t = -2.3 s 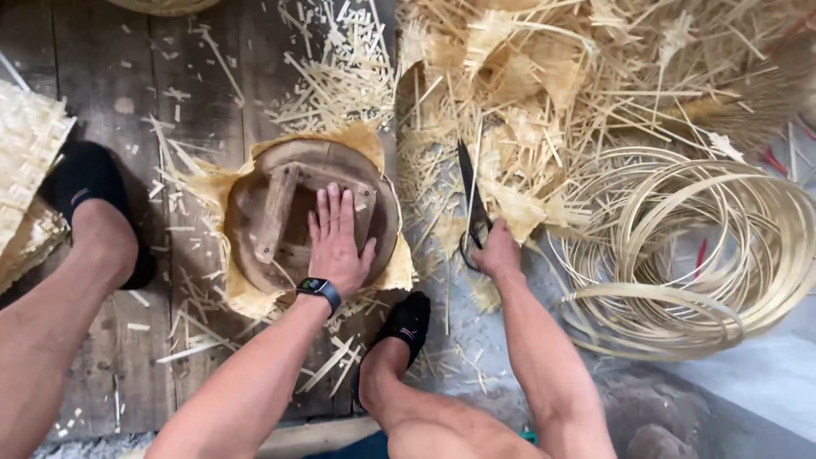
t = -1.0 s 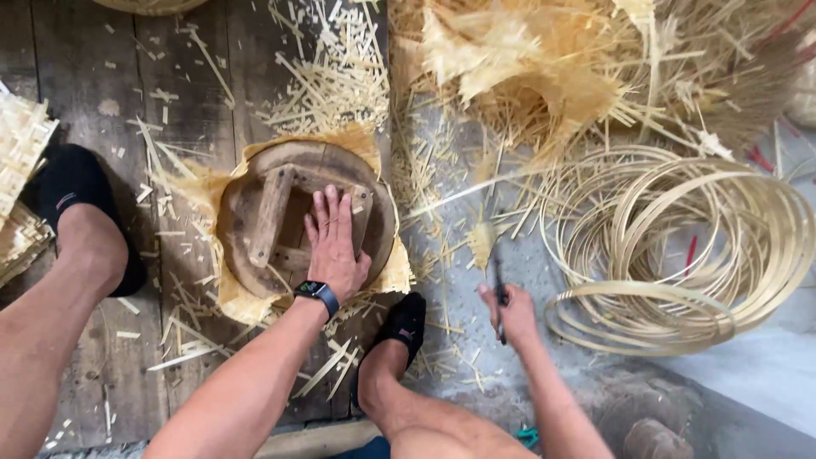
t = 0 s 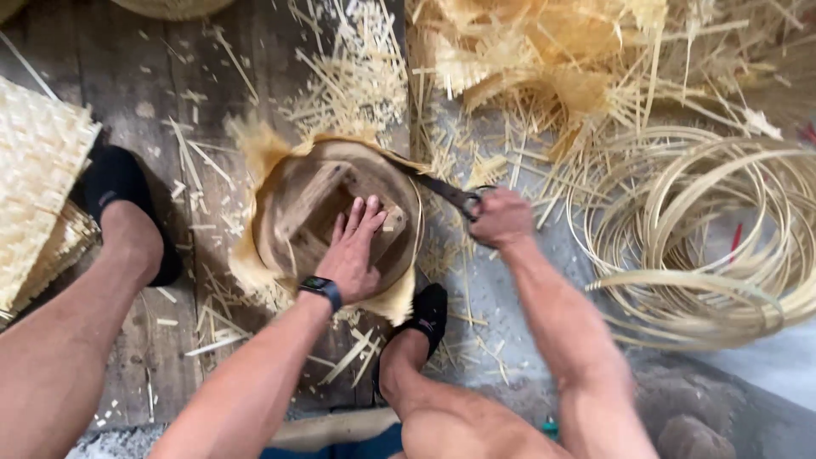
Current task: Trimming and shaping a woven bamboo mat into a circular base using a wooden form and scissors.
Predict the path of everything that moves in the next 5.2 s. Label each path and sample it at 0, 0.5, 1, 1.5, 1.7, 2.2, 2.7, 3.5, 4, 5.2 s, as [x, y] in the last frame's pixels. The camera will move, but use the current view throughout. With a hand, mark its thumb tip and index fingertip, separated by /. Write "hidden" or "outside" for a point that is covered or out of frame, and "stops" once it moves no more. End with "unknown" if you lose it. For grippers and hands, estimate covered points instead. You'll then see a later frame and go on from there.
large black scissors: [454, 196] [463, 195] [459, 196] [456, 190] [432, 180] [426, 179] [417, 186] [439, 199] [457, 196] [431, 194]
round wooden form: [337, 221] [345, 222] [344, 225] [347, 222] [347, 225] [346, 233] [344, 233] [346, 235] [340, 238] [341, 242]
round woven bamboo tray: [334, 223] [343, 223] [342, 225] [344, 222] [346, 225] [345, 233] [344, 233] [346, 236] [340, 239] [341, 244]
woven bamboo offcut strip: hidden [477, 168] [477, 168] [477, 168] [461, 156] [464, 159] [499, 164] [514, 167] [533, 168] [556, 220]
left hand: [365, 266]/[377, 207] [373, 277]/[377, 212] [397, 266]/[367, 210] [374, 288]/[374, 223] [375, 295]/[378, 230] [349, 309]/[376, 246] [408, 258]/[363, 198] [391, 280]/[375, 209] [362, 294]/[377, 222] [386, 282]/[361, 221]
right hand: [478, 210]/[490, 205] [484, 211]/[496, 207] [482, 207]/[490, 206] [476, 205]/[487, 203] [448, 203]/[468, 189] [438, 197]/[463, 178] [434, 205]/[463, 194] [461, 213]/[483, 223] [471, 206]/[485, 203] [450, 208]/[476, 199]

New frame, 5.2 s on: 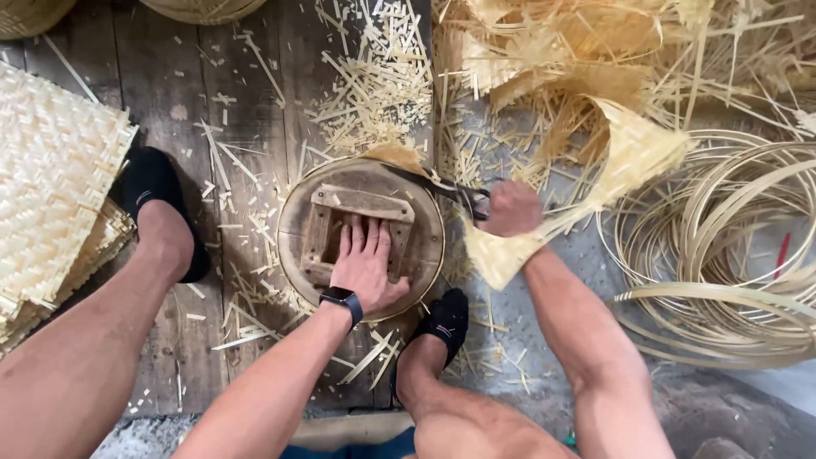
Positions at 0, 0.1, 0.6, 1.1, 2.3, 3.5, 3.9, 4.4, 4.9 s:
large black scissors: [450, 191] [428, 177] [424, 181] [469, 186] [489, 173] [512, 217] stops
woven bamboo offcut strip: [574, 214] [555, 208] [548, 235] [542, 237] [557, 160] hidden hidden hidden hidden
left hand: [404, 278]/[380, 217] [407, 280]/[381, 218] [387, 304]/[390, 235] [343, 301]/[382, 255] [328, 309]/[377, 268] [428, 187]/[412, 183] [426, 195]/[411, 184] [322, 179]/[311, 170] [274, 243]/[278, 236]
right hand: [470, 206]/[497, 197] [456, 196]/[477, 186] [466, 197]/[487, 185] [490, 199]/[504, 192] [491, 208]/[494, 227] [459, 256]/[465, 249] [437, 250]/[437, 253] [431, 272]/[435, 268] [427, 266]/[431, 261]

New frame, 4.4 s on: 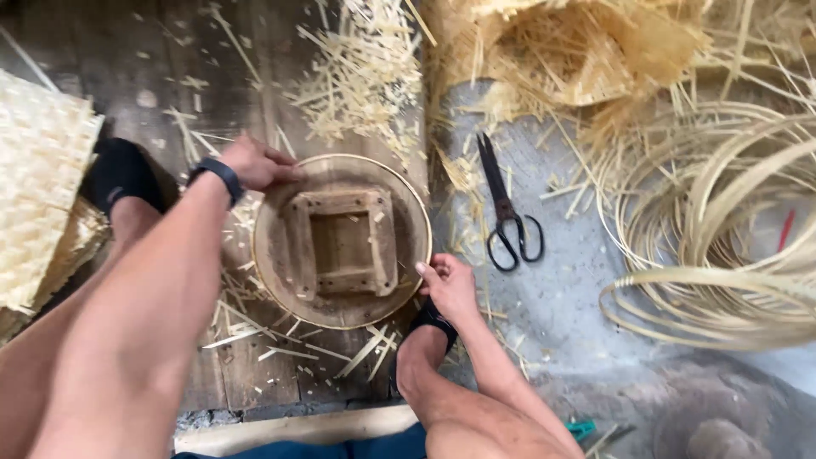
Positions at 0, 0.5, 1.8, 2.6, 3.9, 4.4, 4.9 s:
round wooden form: [342, 241] [338, 233] [323, 206] [399, 214] [344, 200] stops
round woven bamboo tray: [342, 241] [339, 232] [315, 211] [235, 182] outside outside outside
left hand: [298, 173]/[286, 163] [253, 243]/[256, 235] [293, 240]/[270, 238] [83, 96]/[117, 120] outside outside [92, 64]/outside
right hand: [420, 265]/[424, 261] [415, 260]/[420, 253] [335, 208]/[354, 168] [427, 217]/[390, 213] [418, 280]/[408, 285] stops

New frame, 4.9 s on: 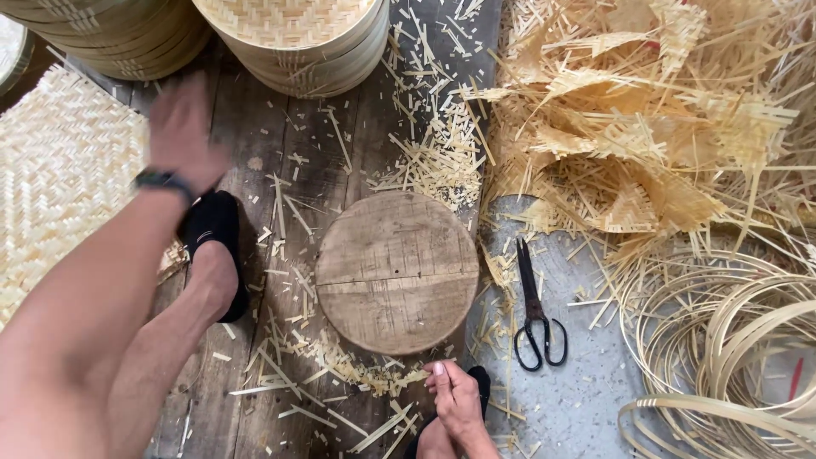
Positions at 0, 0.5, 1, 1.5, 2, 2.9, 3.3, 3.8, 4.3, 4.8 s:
square woven bamboo mat: [61, 179] [13, 213] [382, 321] [396, 291] [396, 285] [407, 286] [399, 273] [429, 276] [418, 284] [408, 295]
thin bamboo hoop: hidden hidden hidden hidden hidden hidden hidden outside outside [647, 335]
left hand: [232, 131]/[194, 75] [116, 255]/[114, 249] [356, 404]/[387, 372] [327, 278]/[316, 279] [332, 278]/[306, 268] [332, 284]/[325, 274] [328, 278]/[316, 261] [437, 344]/[426, 253] [431, 347]/[432, 256] [428, 350]/[425, 259]
right hand: [437, 366]/[428, 368] [439, 369]/[432, 372] [532, 316]/[481, 310] [474, 310]/[479, 307] [390, 330]/[397, 294] [410, 337]/[417, 299] [719, 423]/[744, 422] [658, 397]/[671, 412] outside [556, 409]/[551, 391]

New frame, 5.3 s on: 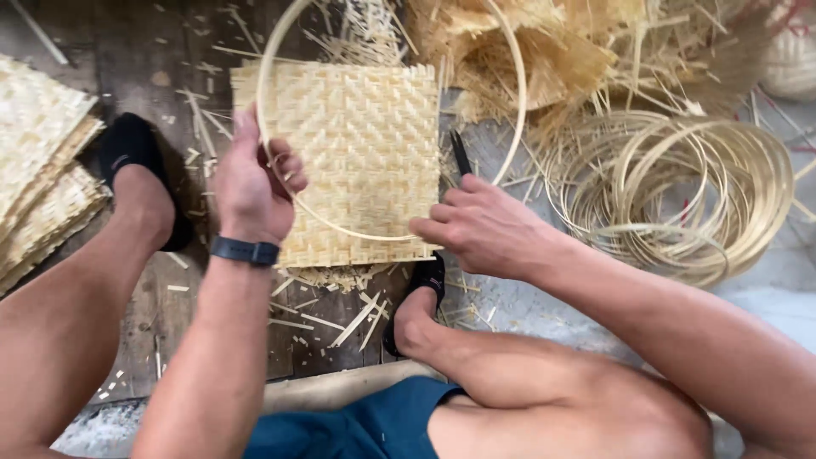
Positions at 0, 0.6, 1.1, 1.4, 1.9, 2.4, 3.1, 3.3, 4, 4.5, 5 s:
square woven bamboo mat: [344, 163] [344, 163] [344, 163] [344, 163] [344, 163] [344, 163] [334, 145] [338, 152] [335, 166] [335, 169] [341, 182]
thin bamboo hoop: [390, 105] [345, 144] [333, 157] [336, 160] [335, 163] [328, 160] [340, 164] [342, 174] [338, 180] [335, 179] [345, 189]
left hand: [237, 117]/[261, 102] [202, 99]/[224, 115] [235, 159]/[232, 148] [248, 171]/[229, 160] [253, 176]/[240, 172] [241, 169]/[235, 167] [335, 77]/[333, 69] [336, 80]/[337, 79] [341, 77]/[325, 94] [342, 73]/[334, 89] [251, 94]/[240, 94]
right hand: [446, 238]/[422, 225] [459, 104]/[447, 85] [418, 151]/[421, 135] [417, 157]/[421, 141] [416, 155]/[421, 149] [408, 155]/[414, 148] [298, 253]/[293, 206] [298, 253]/[293, 206] [382, 80]/[375, 80] [402, 109]/[396, 136] [279, 76]/[304, 105]

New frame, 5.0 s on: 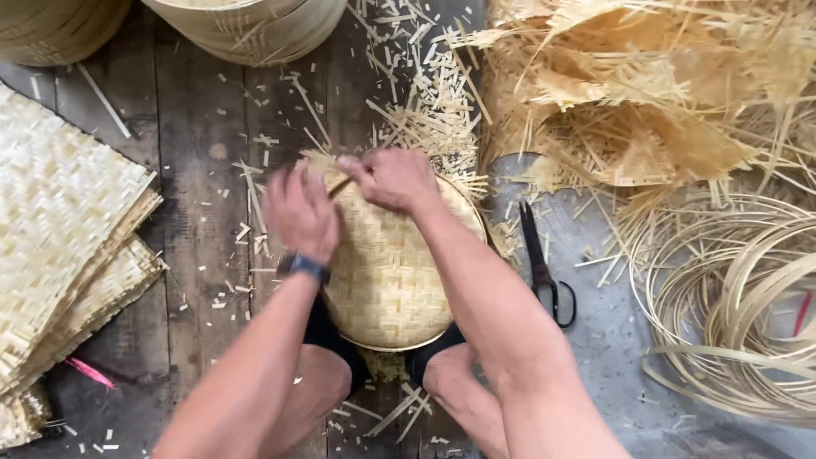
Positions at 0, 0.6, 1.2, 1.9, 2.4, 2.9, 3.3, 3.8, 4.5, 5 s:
large black scissors: [541, 272] [541, 272] [541, 272] [541, 272] [541, 272] [541, 272] [541, 272] [519, 261] [495, 261] [493, 239]
round wooden form: hidden hidden hidden hidden [395, 281] [406, 280] [405, 281] [398, 269] [401, 256] [402, 256]
square woven bamboo mat: [398, 261] [394, 256] [410, 233] [397, 230] [395, 280] [403, 279] [403, 278] [397, 271] [400, 260] [401, 260]
thin bamboo hoop: [400, 261] [397, 258] [410, 235] [396, 237] hidden hidden hidden hidden hidden hidden
left hand: [313, 174]/[303, 167] [315, 174]/[323, 212] [307, 220]/[296, 220] [243, 228]/[271, 229] [366, 208]/[340, 164] [437, 242]/[430, 197] [446, 240]/[441, 205] [449, 254]/[375, 224] [449, 278]/[436, 225] [443, 289]/[437, 230]
right hand: [344, 155]/[366, 176] [353, 165]/[386, 168] [604, 346]/[603, 339] [557, 251]/[514, 240] [474, 271]/[492, 255] [455, 245]/[459, 233] [463, 246]/[486, 260] [521, 309]/[535, 293] [495, 288]/[517, 293] [503, 264]/[527, 250]

